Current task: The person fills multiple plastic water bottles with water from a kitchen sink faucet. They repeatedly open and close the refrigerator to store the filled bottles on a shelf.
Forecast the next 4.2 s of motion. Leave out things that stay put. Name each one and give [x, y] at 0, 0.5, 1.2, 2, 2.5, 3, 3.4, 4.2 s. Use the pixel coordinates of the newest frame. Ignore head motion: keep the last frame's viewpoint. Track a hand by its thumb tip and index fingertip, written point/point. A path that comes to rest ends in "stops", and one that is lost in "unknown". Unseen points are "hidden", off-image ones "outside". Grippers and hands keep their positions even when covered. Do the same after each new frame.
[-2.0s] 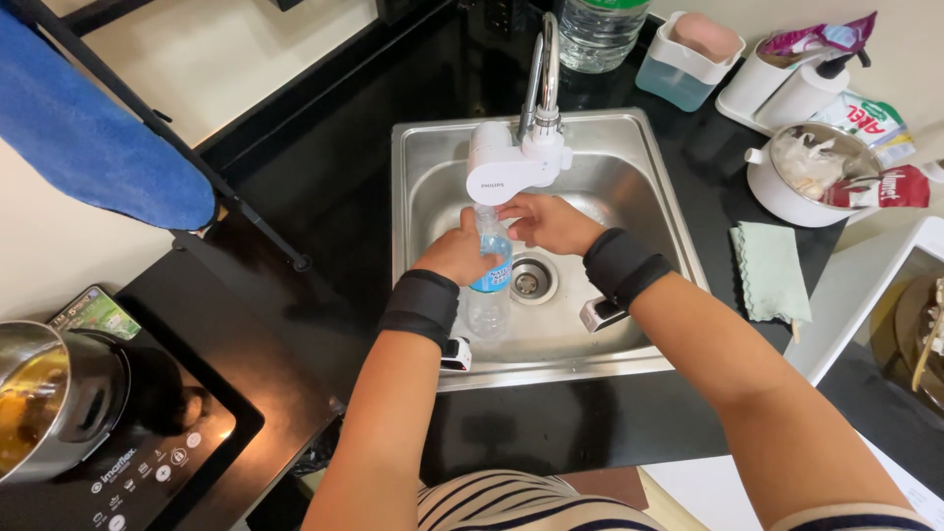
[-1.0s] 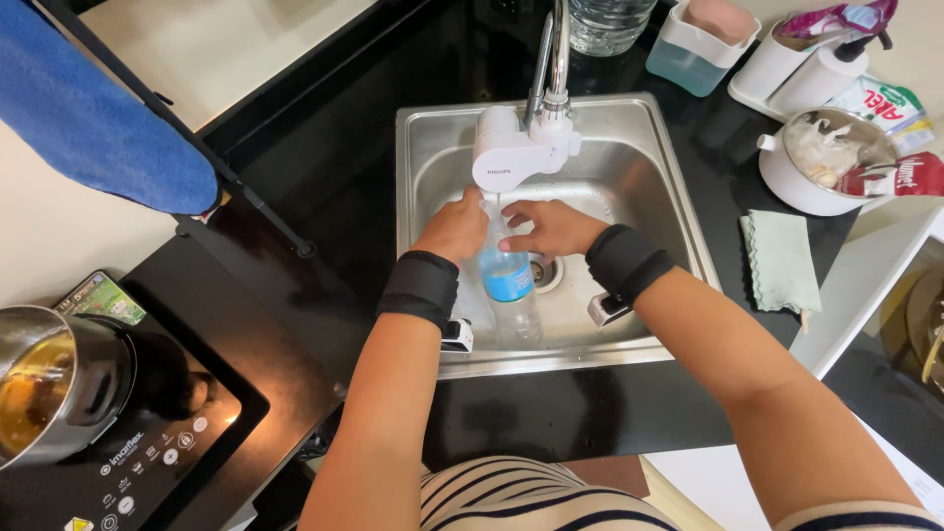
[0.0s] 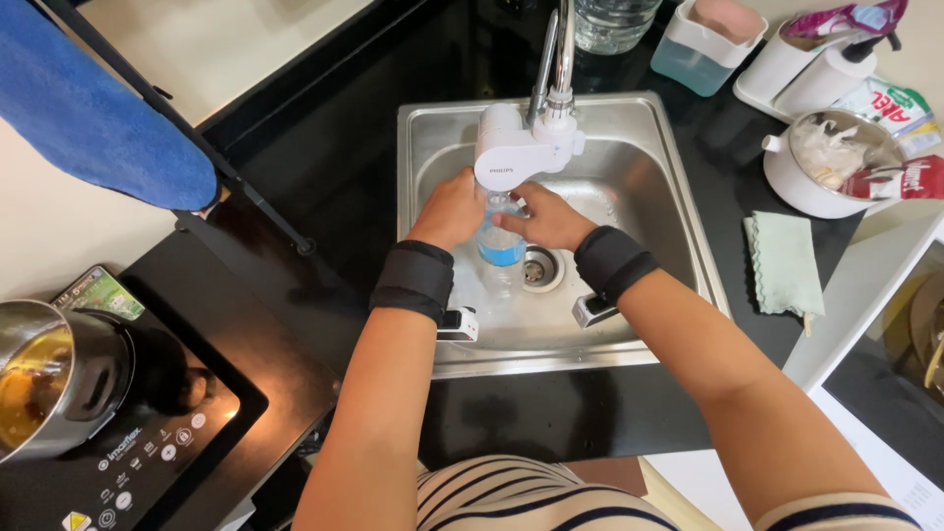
left hand: [480, 187]/[476, 180] [479, 191]/[484, 172] [486, 192]/[487, 170] stops

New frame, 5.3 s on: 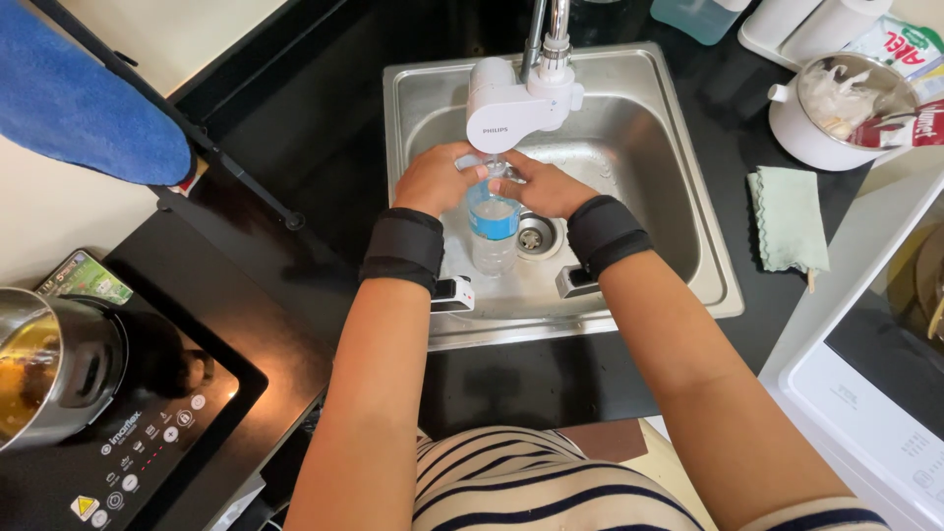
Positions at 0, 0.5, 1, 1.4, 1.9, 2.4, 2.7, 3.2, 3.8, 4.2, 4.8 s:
right hand: [491, 186]/[490, 151] [491, 187]/[490, 150] [491, 186]/[492, 149] [492, 187]/[493, 148] [516, 182]/[512, 147] [620, 58]/[640, 49] [601, 54]/[604, 46] [578, 62]/[595, 59] [581, 73]/[588, 71] [596, 60]/[599, 54] [594, 63]/[593, 54]

